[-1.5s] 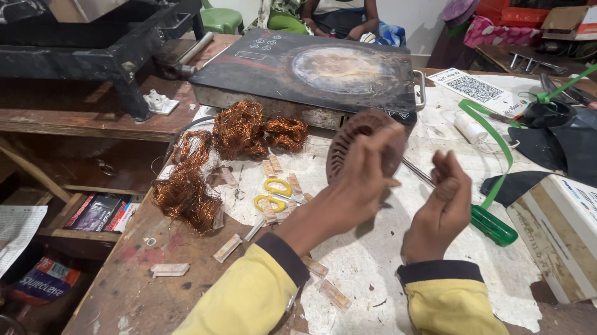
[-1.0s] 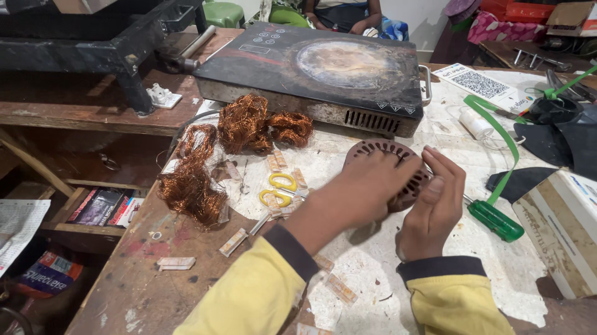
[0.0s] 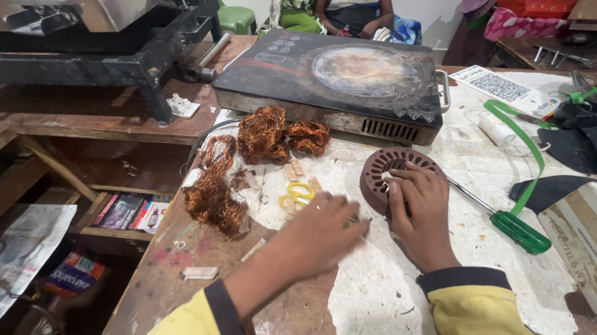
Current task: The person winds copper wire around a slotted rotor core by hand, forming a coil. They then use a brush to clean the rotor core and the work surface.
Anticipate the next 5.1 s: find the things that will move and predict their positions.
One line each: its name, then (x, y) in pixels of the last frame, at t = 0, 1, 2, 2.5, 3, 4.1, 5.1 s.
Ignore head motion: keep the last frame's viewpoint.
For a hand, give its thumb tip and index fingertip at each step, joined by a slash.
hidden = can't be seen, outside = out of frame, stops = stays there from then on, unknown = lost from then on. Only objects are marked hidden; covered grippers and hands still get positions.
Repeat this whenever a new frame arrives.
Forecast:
brown slotted rotor core: (401, 181) (403, 174) (398, 175) (396, 168) (408, 157) stops
long copper wire bundle: (215, 189) (215, 189) (199, 180) (329, 123) (389, 155) (390, 179) (390, 177)
bunch of paper insulation scraps: (312, 233) (282, 196) stops
left hand: (358, 246)/(359, 227) (290, 152)/(287, 105) (228, 152)/(218, 138) (312, 154)/(309, 135) (380, 146)/(374, 133) (382, 161)/(376, 155) (381, 155)/(377, 156)
right hand: (393, 186)/(387, 181) (394, 179)/(403, 152) (365, 191)/(364, 173) (380, 181)/(387, 158) (399, 174)/(406, 152) (382, 174)/(386, 168) (390, 171)/(393, 151)

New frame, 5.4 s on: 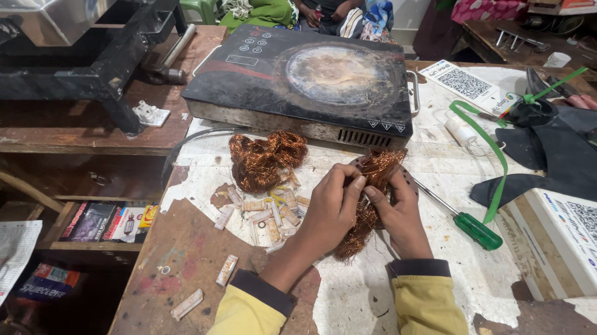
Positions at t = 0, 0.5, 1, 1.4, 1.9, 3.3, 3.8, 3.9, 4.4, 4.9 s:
right hand: (365, 188)/(369, 168) (367, 187)/(371, 166) (364, 189)/(365, 174) (363, 189)/(365, 178) (365, 190)/(366, 179) stops

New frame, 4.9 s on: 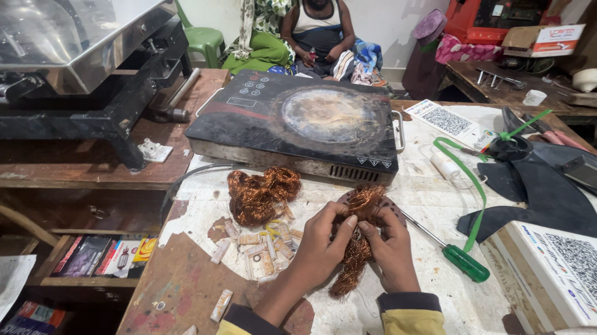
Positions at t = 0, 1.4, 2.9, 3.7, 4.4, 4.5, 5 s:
left hand: (353, 219)/(350, 218) (355, 218)/(341, 187) stops

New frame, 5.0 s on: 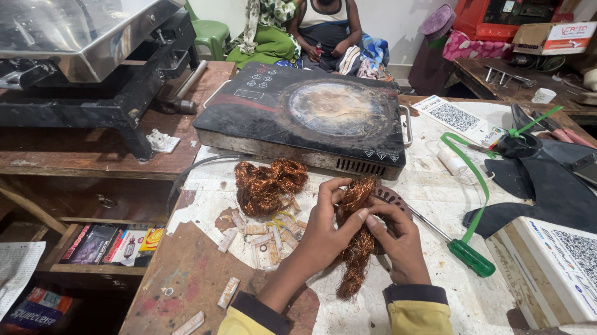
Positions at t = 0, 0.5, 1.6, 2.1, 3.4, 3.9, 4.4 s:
long copper wire bundle: (357, 236) (357, 235) (356, 236) (357, 237) (375, 221) (375, 222) (366, 229)
left hand: (363, 213)/(348, 180) (358, 210)/(348, 175) (362, 214)/(350, 178) (359, 214)/(348, 178) (369, 201)/(347, 171) (370, 199)/(346, 173) (370, 205)/(350, 175)
right hand: (371, 222)/(370, 215) (368, 222)/(369, 215) (366, 226)/(368, 217) (367, 222)/(369, 216) (382, 210)/(379, 200) (380, 207)/(375, 197) (370, 211)/(372, 204)

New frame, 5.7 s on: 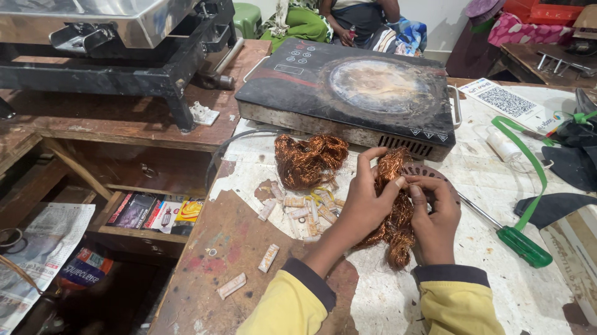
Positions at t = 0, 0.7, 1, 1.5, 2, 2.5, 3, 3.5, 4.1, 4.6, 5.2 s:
left hand: (402, 178)/(385, 148) (400, 175)/(380, 139) (395, 176)/(383, 144) (379, 153)/(365, 141) (395, 173)/(393, 153) (402, 181)/(392, 151) (394, 179)/(393, 151) (393, 178)/(389, 146) (400, 177)/(392, 144) (393, 181)/(388, 149) (395, 184)/(387, 149)
right hand: (411, 189)/(413, 185) (410, 186)/(409, 182) (403, 191)/(407, 186) (398, 191)/(404, 175) (394, 192)/(400, 184) (404, 189)/(404, 184) (397, 193)/(403, 184) stops

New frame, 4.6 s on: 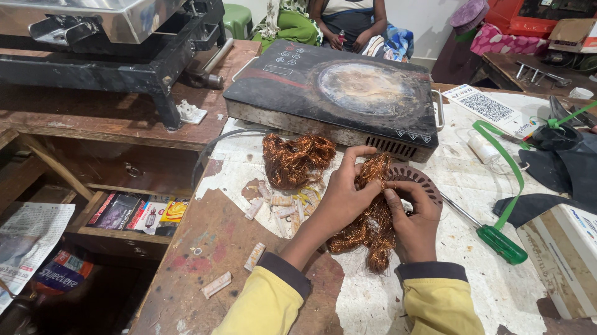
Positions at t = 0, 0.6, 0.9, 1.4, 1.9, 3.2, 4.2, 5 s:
long copper wire bundle: (371, 217) (370, 218) (370, 218) (370, 219) (366, 219) (368, 217) (360, 171) (362, 206)
left hand: (377, 181)/(373, 150) (380, 184)/(372, 150) (378, 185)/(373, 150) (382, 186)/(373, 153) (382, 187)/(368, 151) (380, 178)/(368, 144) (345, 150)/(311, 128) (293, 147)/(306, 129)
right hand: (385, 193)/(390, 185) (386, 194)/(389, 187) (385, 195)/(387, 187) (386, 196)/(390, 187) (386, 193)/(390, 189) (388, 192)/(390, 187) (379, 208)/(395, 161) (372, 217)/(365, 186)

